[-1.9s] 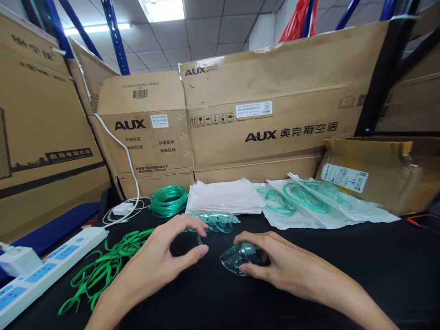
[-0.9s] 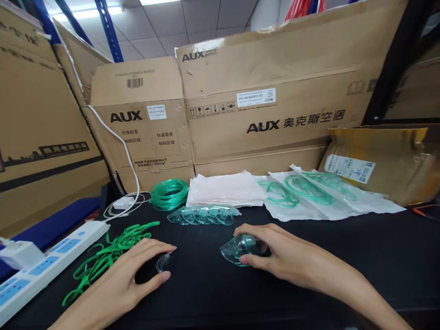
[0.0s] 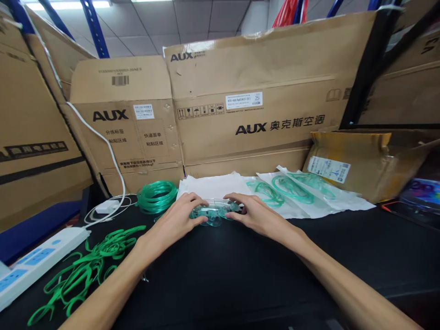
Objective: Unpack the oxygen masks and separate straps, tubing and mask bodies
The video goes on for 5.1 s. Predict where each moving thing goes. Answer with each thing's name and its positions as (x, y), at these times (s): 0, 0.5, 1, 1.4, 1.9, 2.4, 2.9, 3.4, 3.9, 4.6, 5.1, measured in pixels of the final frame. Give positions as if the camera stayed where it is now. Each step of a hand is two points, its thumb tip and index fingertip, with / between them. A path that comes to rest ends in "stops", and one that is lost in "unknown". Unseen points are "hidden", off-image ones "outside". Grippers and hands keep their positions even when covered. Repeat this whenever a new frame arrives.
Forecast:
clear green mask body: (225, 210) (219, 215) (219, 216) (224, 215) stops
white and clear pouch: (324, 191) (324, 191) (324, 191) (324, 191) (285, 187) (233, 182) (162, 176) (176, 177) (183, 179) (198, 177) (187, 170)
coil of green tubing: (313, 184) (313, 184) (313, 184) (313, 184) (276, 182) (227, 179) (162, 174) (183, 177) (191, 178) (218, 175) (271, 149)
clear green mask body: hidden hidden hidden hidden hidden hidden (178, 168) (189, 164) (194, 165) (214, 161) (267, 137)
green elastic strap: hidden hidden hidden hidden hidden hidden (163, 175) (169, 169) (176, 170) (195, 170) (254, 136)
left hand: (207, 217)/(210, 206) (208, 217)/(210, 207) (207, 216)/(208, 206) (208, 215)/(211, 206) (210, 215)/(212, 204) (210, 203)/(212, 192) (186, 183)/(191, 184) (188, 186)/(190, 183) (193, 192)/(193, 191) (172, 177)/(175, 181) (163, 180)/(166, 180)
right hand: (226, 214)/(222, 199) (224, 218)/(216, 205) (222, 222)/(216, 207) (258, 180)/(255, 175) unknown

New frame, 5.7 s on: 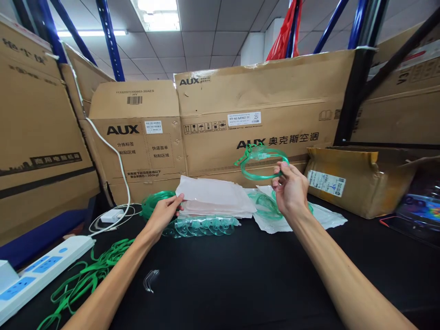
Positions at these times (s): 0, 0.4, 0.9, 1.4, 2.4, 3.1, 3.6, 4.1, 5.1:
white and clear pouch: (210, 192) (216, 196) (221, 197) (215, 198) stops
coil of green tubing: (264, 167) (261, 166) (279, 167) (274, 236) (239, 304) (238, 297) (238, 297) (237, 292) (215, 213)
clear green mask body: (258, 153) (253, 152) (265, 151) (251, 224) (219, 261) (218, 277) (212, 284) (196, 263) (181, 261)
green elastic strap: (245, 156) (240, 156) (252, 155) (244, 246) (202, 277) (193, 301) (188, 304) (182, 285) (159, 269)
left hand: (187, 194)/(187, 204) (184, 195)/(179, 197) (226, 198)/(225, 190) (230, 203)/(229, 199) (225, 234)/(225, 235) (236, 254)/(221, 271) (218, 260)/(216, 281) (203, 246)/(202, 254) (187, 217)/(185, 211)
right hand: (280, 160)/(278, 164) (277, 159)/(274, 163) (304, 159)/(296, 162) (294, 212)/(293, 225) (241, 270)/(230, 268) (242, 274)/(237, 276) (249, 279)/(234, 286) (230, 264)/(229, 270) unknown

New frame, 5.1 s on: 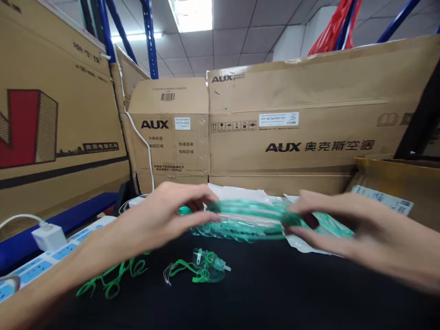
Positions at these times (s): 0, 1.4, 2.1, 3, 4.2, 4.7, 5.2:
coil of green tubing: (251, 220) (183, 196) stops
clear green mask body: (212, 266) (209, 262) (233, 253) (237, 248) (236, 243) (237, 238) (242, 251)
green elastic strap: (189, 270) (191, 268) (229, 264) (230, 276) (227, 285) (249, 292) (249, 304)
left hand: (219, 219)/(216, 213) (199, 247)/(203, 233) (237, 247)/(235, 252) (233, 239)/(233, 250) (234, 237)/(230, 241) (230, 240)/(230, 242) (241, 256)/(235, 257)

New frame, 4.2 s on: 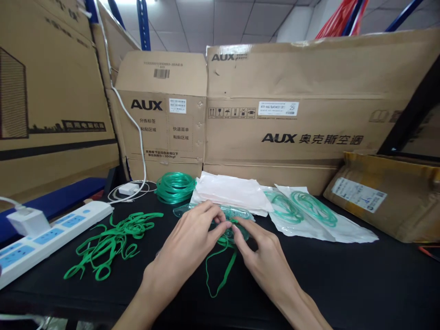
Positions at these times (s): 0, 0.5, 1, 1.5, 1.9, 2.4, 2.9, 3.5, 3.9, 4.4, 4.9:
clear green mask body: (229, 227) (230, 222) (235, 235) (234, 235) (232, 239) (233, 235) (241, 237) (239, 236) (237, 233) (232, 234) (237, 226)
green elastic strap: (220, 265) (241, 270) (242, 281) (234, 288) (234, 295) (220, 285) (221, 297) (216, 291) (188, 244) (141, 224) (141, 224)
left hand: (228, 222)/(224, 225) (224, 225)/(223, 226) (233, 239)/(228, 240) (224, 240)/(223, 244) (219, 244)/(216, 250) (226, 240)/(218, 244) (215, 246)/(212, 254) (227, 263)/(223, 260) (188, 212)/(180, 211) (177, 203)/(174, 202) (237, 226)/(231, 224)
right hand: (234, 227)/(227, 218) (241, 219)/(235, 213) (236, 235)/(229, 219) (230, 243)/(226, 220) (232, 246)/(225, 222) (234, 241)/(229, 219) (237, 240)/(233, 219) (236, 241)/(231, 221) (235, 236)/(231, 220) (230, 241)/(225, 216) (242, 230)/(236, 208)

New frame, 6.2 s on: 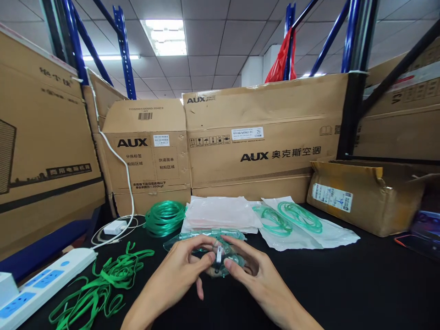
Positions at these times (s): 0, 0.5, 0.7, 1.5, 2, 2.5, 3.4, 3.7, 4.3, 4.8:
clear green mask body: (223, 259) (225, 260) (230, 261) (228, 259) (229, 261) (236, 264) (239, 258) (240, 262) (236, 288) (235, 289)
curved metal nose clip: (219, 256) (225, 254) (228, 251) (223, 252) (223, 253) (228, 252) (226, 257) (226, 256) (192, 274) (163, 300)
left hand: (219, 252)/(223, 247) (222, 247)/(220, 243) (229, 255)/(229, 264) (222, 256)/(222, 262) (224, 258)/(225, 263) (232, 261)/(237, 241) (234, 266)/(239, 243) (231, 265)/(236, 245) (192, 278)/(188, 280) (160, 316)/(172, 279)
right hand: (224, 258)/(218, 236) (225, 253)/(217, 237) (228, 250)/(220, 235) (224, 256)/(214, 245) (224, 257)/(216, 252) (232, 247)/(228, 250) (238, 264)/(230, 244) (242, 271)/(233, 252) (239, 285)/(229, 268) (238, 286)/(228, 267)

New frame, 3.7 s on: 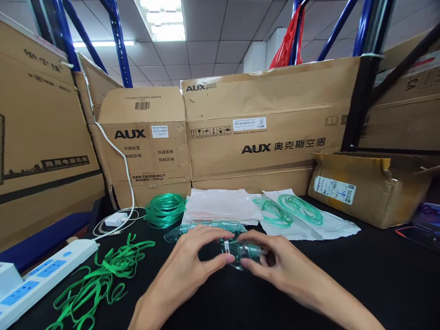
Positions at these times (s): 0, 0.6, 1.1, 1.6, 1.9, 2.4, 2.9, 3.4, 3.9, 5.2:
clear green mask body: (241, 253) (235, 277) (235, 279) (234, 277) (243, 244) (239, 226) (235, 231) (233, 231) (243, 229) (243, 229)
curved metal nose clip: (228, 248) (189, 265) (161, 290) (155, 295) stops
pouch with green mask kit: (307, 214) (307, 214) (307, 214) (307, 214) (307, 214) (307, 214) (307, 214) (307, 214) (308, 213) (222, 176)
left hand: (232, 257)/(237, 237) (192, 269)/(189, 271) (162, 304)/(173, 269) (156, 298)/(168, 266) (209, 248)/(214, 233) (227, 230)/(231, 222) (225, 230)/(230, 222) (225, 228)/(228, 221) (225, 226)/(229, 217) (203, 154)/(207, 169)
right hand: (243, 262)/(234, 243) (240, 276)/(230, 259) (239, 276)/(229, 258) (238, 278)/(229, 260) (246, 243)/(238, 232) (243, 218)/(237, 212) (244, 225)/(232, 219) (238, 228)/(231, 221) (291, 212)/(288, 201) (257, 199)/(253, 202)

